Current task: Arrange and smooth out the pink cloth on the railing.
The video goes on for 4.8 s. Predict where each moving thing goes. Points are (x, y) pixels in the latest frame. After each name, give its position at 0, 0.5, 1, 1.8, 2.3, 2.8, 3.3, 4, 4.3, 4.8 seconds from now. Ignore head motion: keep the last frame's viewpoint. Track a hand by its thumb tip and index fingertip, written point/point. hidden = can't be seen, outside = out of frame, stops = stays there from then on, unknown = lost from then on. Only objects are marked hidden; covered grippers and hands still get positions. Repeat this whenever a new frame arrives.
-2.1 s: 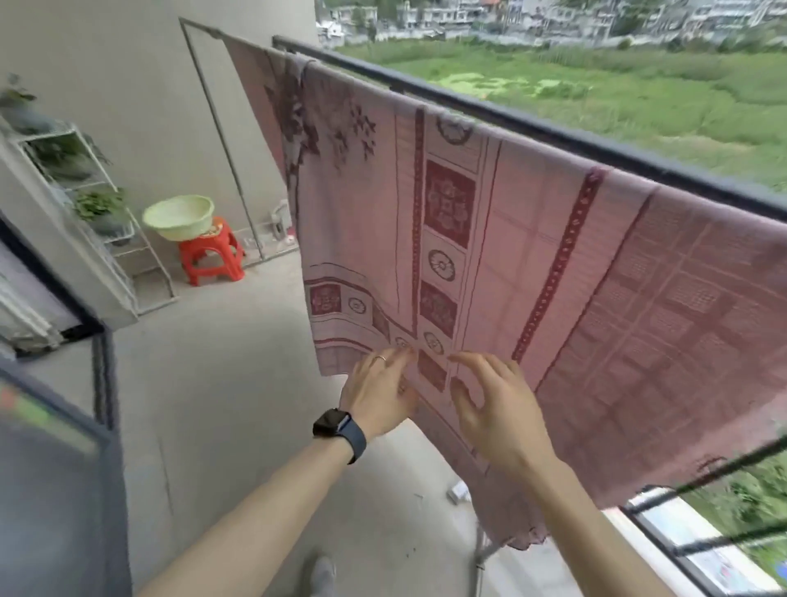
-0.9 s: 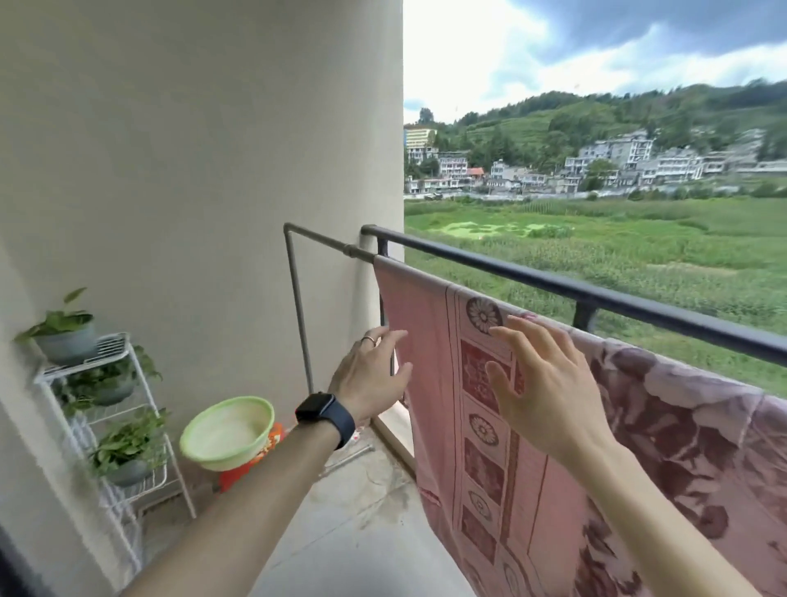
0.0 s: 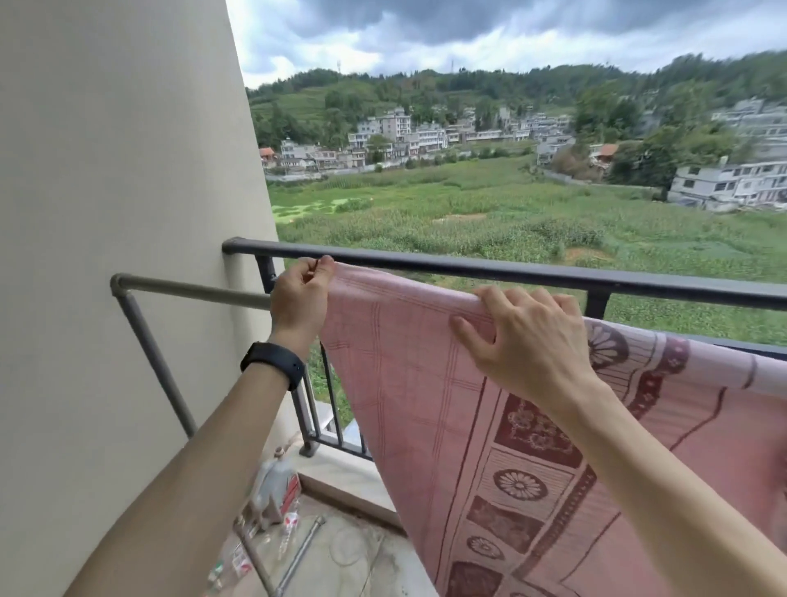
pink patterned cloth: (541, 449) (504, 450) (651, 508) outside (776, 574) (652, 510) (553, 487) (448, 441) (389, 413) (298, 395)
left hand: (328, 255)/(329, 285) (270, 283)/(259, 286) (636, 368)/(616, 349) (653, 338)/(616, 346) (564, 317)/(531, 325) (436, 304)/(420, 320) (393, 312)/(397, 302) (325, 287)/(327, 303) (257, 283)/(258, 292) (201, 300)/(170, 281)
right hand: (454, 318)/(481, 303) (425, 328)/(455, 321) (782, 363)/(777, 354) outside outside outside (495, 332)/(510, 320) (412, 308)/(422, 320) (433, 307)/(448, 326) (272, 301)/(290, 288)

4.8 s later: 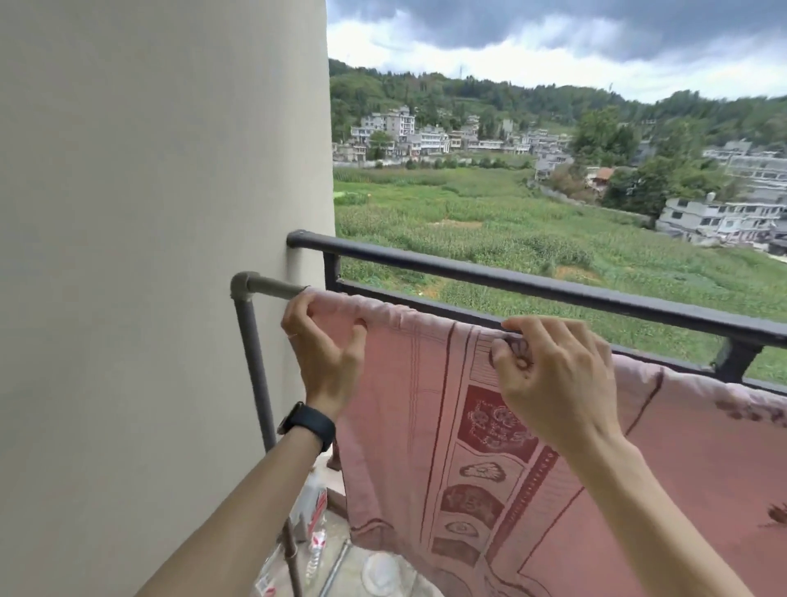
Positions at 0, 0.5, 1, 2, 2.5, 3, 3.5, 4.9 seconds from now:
pink patterned cloth: (541, 474) (403, 422) (286, 408) (259, 386) (265, 384) (288, 409) (316, 436) (332, 429)
left hand: (359, 323)/(322, 296) (309, 341)/(306, 345) (193, 347)/(202, 357) (231, 311)/(224, 312) (237, 327)/(244, 325) (237, 335)/(239, 335) (248, 346)/(256, 350) (238, 387)/(237, 384)
right hand: (499, 343)/(508, 325) (292, 286)/(308, 297) (207, 269)/(230, 283) (209, 280)/(238, 277) (243, 281)/(281, 293) (332, 276)/(361, 293) (202, 309)/(228, 275) (250, 294)/(279, 266)

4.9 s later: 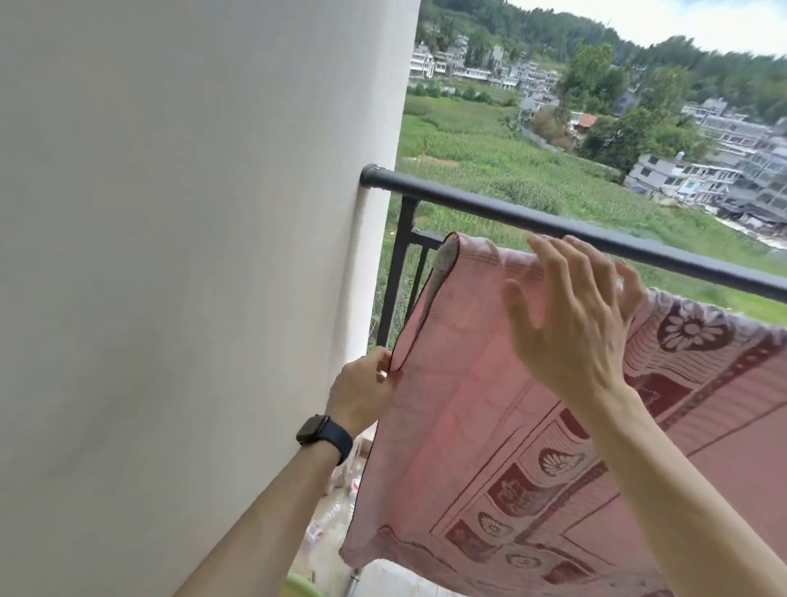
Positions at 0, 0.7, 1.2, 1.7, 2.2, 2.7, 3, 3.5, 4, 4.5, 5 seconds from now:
pink patterned cloth: (553, 437) (684, 497) outside outside outside outside outside outside outside outside outside
left hand: (403, 373)/(398, 368) (479, 220)/(473, 245) outside outside outside outside outside outside outside outside unknown
right hand: (512, 276)/(538, 237) outside outside outside outside outside outside outside outside outside unknown

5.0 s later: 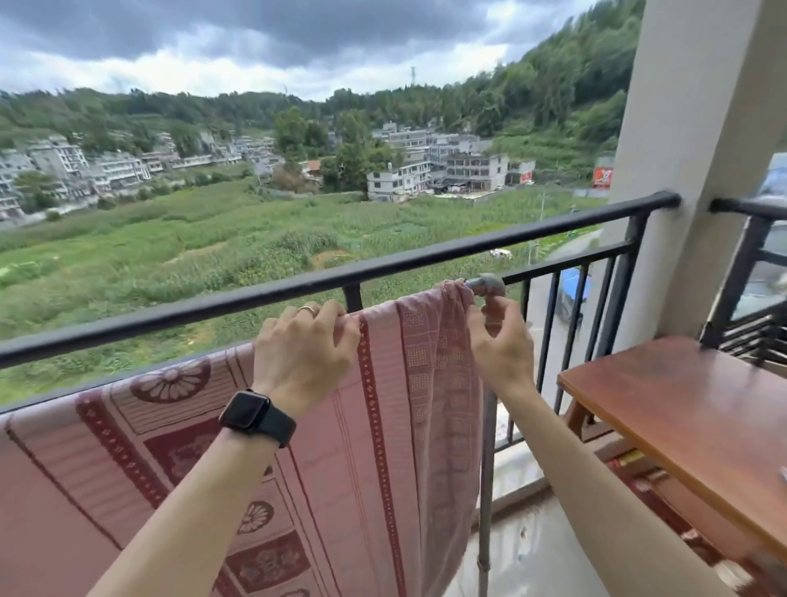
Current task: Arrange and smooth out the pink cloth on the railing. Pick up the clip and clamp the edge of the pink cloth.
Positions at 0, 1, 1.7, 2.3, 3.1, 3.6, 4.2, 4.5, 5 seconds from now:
pink patterned cloth: (295, 468) (330, 469) (322, 484) (258, 508) (306, 499) (516, 522) stops
left hand: (349, 315)/(337, 324) (521, 274)/(507, 278) (536, 258)/(517, 261) (535, 274)/(510, 267) (570, 272)/(564, 262) (662, 441)/(660, 435) outside/(785, 495) outside (775, 482)/(783, 482)
right hand: (473, 306)/(484, 302) (543, 386)/(531, 387) (526, 401)/(526, 407) (518, 362)/(528, 367) (572, 297)/(565, 286) (738, 459)/(729, 449) outside outside outside

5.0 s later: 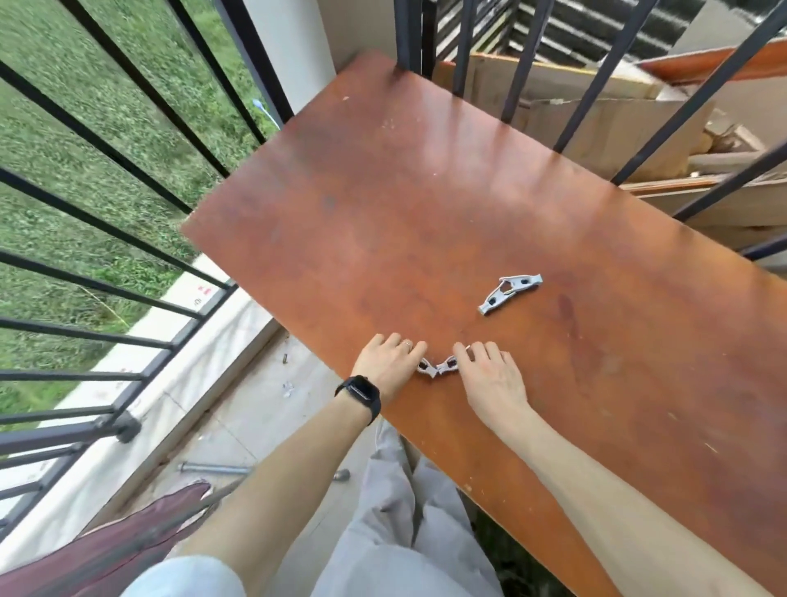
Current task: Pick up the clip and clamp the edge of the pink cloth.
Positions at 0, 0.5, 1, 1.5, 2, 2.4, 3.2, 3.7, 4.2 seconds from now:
pink patterned cloth: (98, 554) (98, 554) (98, 554) (98, 554) hidden hidden hidden outside outside
gray clothes clip: (449, 364) (386, 372) (78, 454) outside hidden hidden hidden hidden hidden
gray clothes clip: (425, 367) (345, 353) outside outside hidden hidden outside (130, 586) (209, 516)
left hand: (402, 354)/(416, 342) (354, 374)/(347, 359) (44, 483)/(16, 502) outside unknown
right hand: (482, 371)/(465, 356) (398, 388)/(393, 378) (55, 502)/(50, 479) outside unknown

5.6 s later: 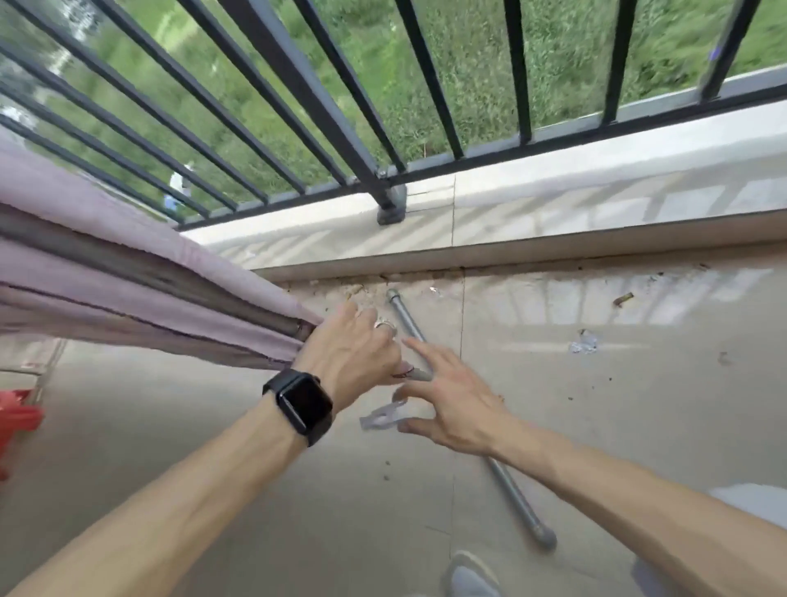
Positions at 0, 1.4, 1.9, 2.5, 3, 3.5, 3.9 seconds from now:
pink patterned cloth: (123, 277) outside (82, 271) (130, 286) (126, 291) (12, 234) (12, 234)
gray clothes clip: (384, 417) (389, 393) (436, 366) (417, 368) (414, 368) hidden hidden
left hand: (397, 345)/(385, 342) (411, 354)/(377, 358) (404, 352)/(393, 351) (426, 369)/(401, 353) (430, 375)/(390, 356) (519, 258)/(521, 224) unknown
right hand: (398, 426)/(396, 400) (403, 403)/(400, 378) (447, 375)/(454, 361) (426, 368)/(432, 361) (428, 387)/(429, 333) (612, 288)/(587, 257) unknown

